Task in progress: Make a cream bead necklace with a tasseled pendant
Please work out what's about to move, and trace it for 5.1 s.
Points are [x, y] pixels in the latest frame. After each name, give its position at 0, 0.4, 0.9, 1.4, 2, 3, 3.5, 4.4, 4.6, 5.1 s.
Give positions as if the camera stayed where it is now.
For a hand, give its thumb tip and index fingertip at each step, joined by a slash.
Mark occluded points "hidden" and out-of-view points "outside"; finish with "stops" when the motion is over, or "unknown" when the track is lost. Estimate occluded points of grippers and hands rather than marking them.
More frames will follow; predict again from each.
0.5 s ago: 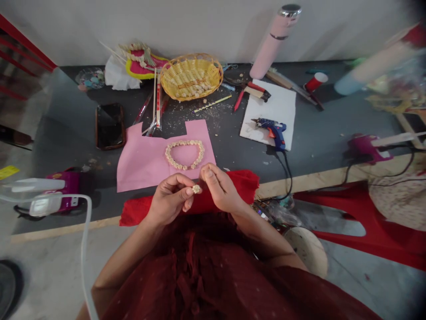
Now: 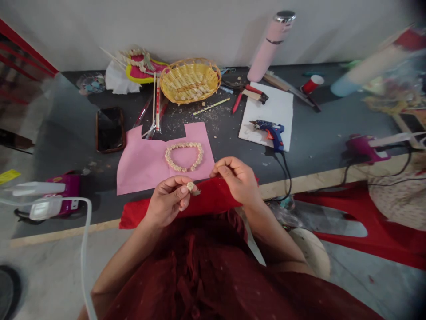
cream bead pendant with tassel: [192, 188] [189, 187] [185, 188] [185, 179] [191, 180] [187, 179] [188, 177] [195, 179] stops
left hand: [190, 188]/[190, 183] [186, 186]/[187, 181] [182, 187]/[183, 183] [185, 180]/[183, 175] [191, 181]/[188, 173] [192, 178]/[191, 174] [187, 173]/[187, 170] [192, 180]/[188, 174] [193, 182]/[192, 178] [195, 182]/[193, 183]
right hand: [218, 165]/[218, 171] [233, 144]/[238, 162] [224, 120]/[216, 120] [199, 166]/[193, 160] [196, 179]/[193, 179] [187, 182]/[184, 183] [221, 190]/[218, 197] [194, 182]/[191, 176] stops

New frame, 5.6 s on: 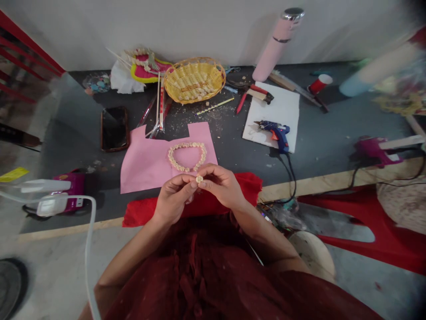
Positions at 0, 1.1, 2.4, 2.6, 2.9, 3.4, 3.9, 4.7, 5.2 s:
cream bead pendant with tassel: [199, 180] [201, 176] [194, 182] [194, 181] [193, 180] [189, 180] [184, 177] [201, 190] [204, 188]
left hand: [198, 182]/[197, 183] [193, 181]/[197, 177] [195, 184]/[193, 183] [193, 184]/[192, 180] [193, 183]/[191, 178] [190, 185]/[186, 178] [185, 178]/[180, 176] [199, 193]/[201, 193] [198, 190]/[199, 187]
right hand: [197, 183]/[198, 179] [200, 179]/[199, 175] [198, 187]/[189, 177] [198, 189]/[189, 174] [196, 192]/[188, 171] [188, 200]/[189, 163] [196, 203]/[195, 173] [200, 200]/[206, 194] [204, 192]/[206, 190]

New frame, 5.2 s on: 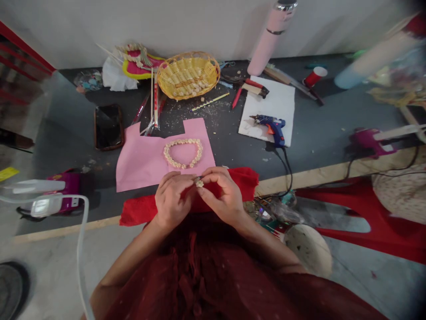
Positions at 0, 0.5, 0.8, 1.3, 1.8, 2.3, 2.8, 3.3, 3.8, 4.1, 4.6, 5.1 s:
cream bead pendant with tassel: [199, 183] [199, 183] [200, 181] [200, 180] [203, 178] [203, 174] [203, 175] stops
left hand: [194, 186]/[195, 182] [194, 184]/[195, 178] [195, 185]/[198, 179] [196, 182]/[199, 181] [197, 181]/[200, 180] [197, 175]/[198, 177] stops
right hand: [199, 188]/[202, 185] [200, 186]/[201, 182] [201, 184]/[201, 179] [199, 185]/[199, 179] [201, 181]/[200, 177] [202, 177]/[199, 174] [202, 177]/[199, 174] [200, 179]/[197, 174] stops

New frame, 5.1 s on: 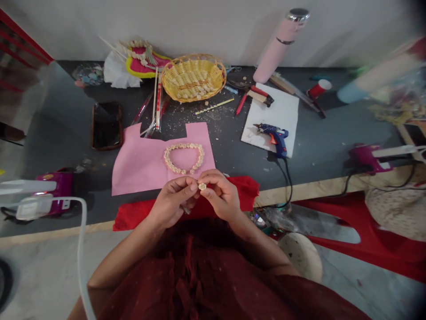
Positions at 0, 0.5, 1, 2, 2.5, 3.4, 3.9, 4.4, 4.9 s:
left hand: [198, 184]/[197, 192] [195, 187]/[199, 184] [199, 190]/[198, 183] [196, 189]/[193, 184] [199, 188]/[195, 184] [201, 189]/[197, 182] [196, 184]/[194, 183] [199, 188]/[195, 184] [201, 190]/[197, 186]

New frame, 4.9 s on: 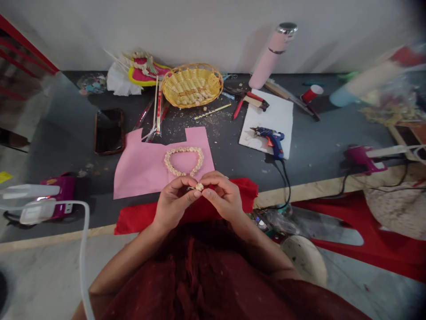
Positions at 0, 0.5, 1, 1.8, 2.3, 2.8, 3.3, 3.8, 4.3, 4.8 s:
cream bead pendant with tassel: [200, 187] [200, 185] [199, 186] [202, 183] [193, 181] [191, 181] [191, 181] [185, 185] [182, 182] [185, 184]
left hand: [201, 191]/[197, 187] [202, 193]/[197, 184] [195, 184]/[189, 171] [194, 188]/[191, 174] [185, 192]/[191, 184] [185, 187]/[181, 173] [186, 187]/[178, 171] [183, 185]/[175, 173] [179, 181]/[167, 167] [183, 183]/[178, 163]
right hand: [202, 190]/[201, 186] [203, 186]/[199, 185] [200, 187]/[197, 185] [202, 186]/[204, 181] [195, 185]/[196, 182] [193, 183]/[193, 181] [189, 189]/[191, 185] [182, 204]/[190, 178] [183, 197]/[186, 184] [186, 199]/[185, 194]

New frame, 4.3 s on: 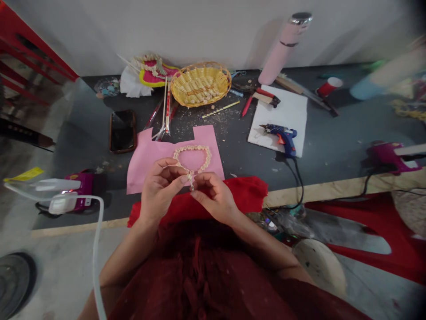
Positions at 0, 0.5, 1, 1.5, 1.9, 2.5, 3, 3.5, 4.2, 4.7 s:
cream bead pendant with tassel: [190, 179] [193, 181] [199, 181] [202, 183] [203, 181] [198, 184] [196, 182] stops
left hand: [187, 178]/[176, 164] [192, 179]/[187, 160] [199, 183]/[196, 154] [200, 184]/[199, 166] [197, 197]/[197, 185] [199, 212]/[204, 198] [197, 211]/[200, 198] [195, 209]/[200, 195] stops
right hand: [191, 193]/[194, 181] [195, 196]/[193, 190] [203, 182]/[199, 178] [206, 182]/[201, 179] [208, 180]/[204, 177] [200, 178]/[197, 175] [197, 176]/[194, 173] [200, 174]/[197, 172] [198, 175]/[197, 175] [196, 175]/[197, 174]

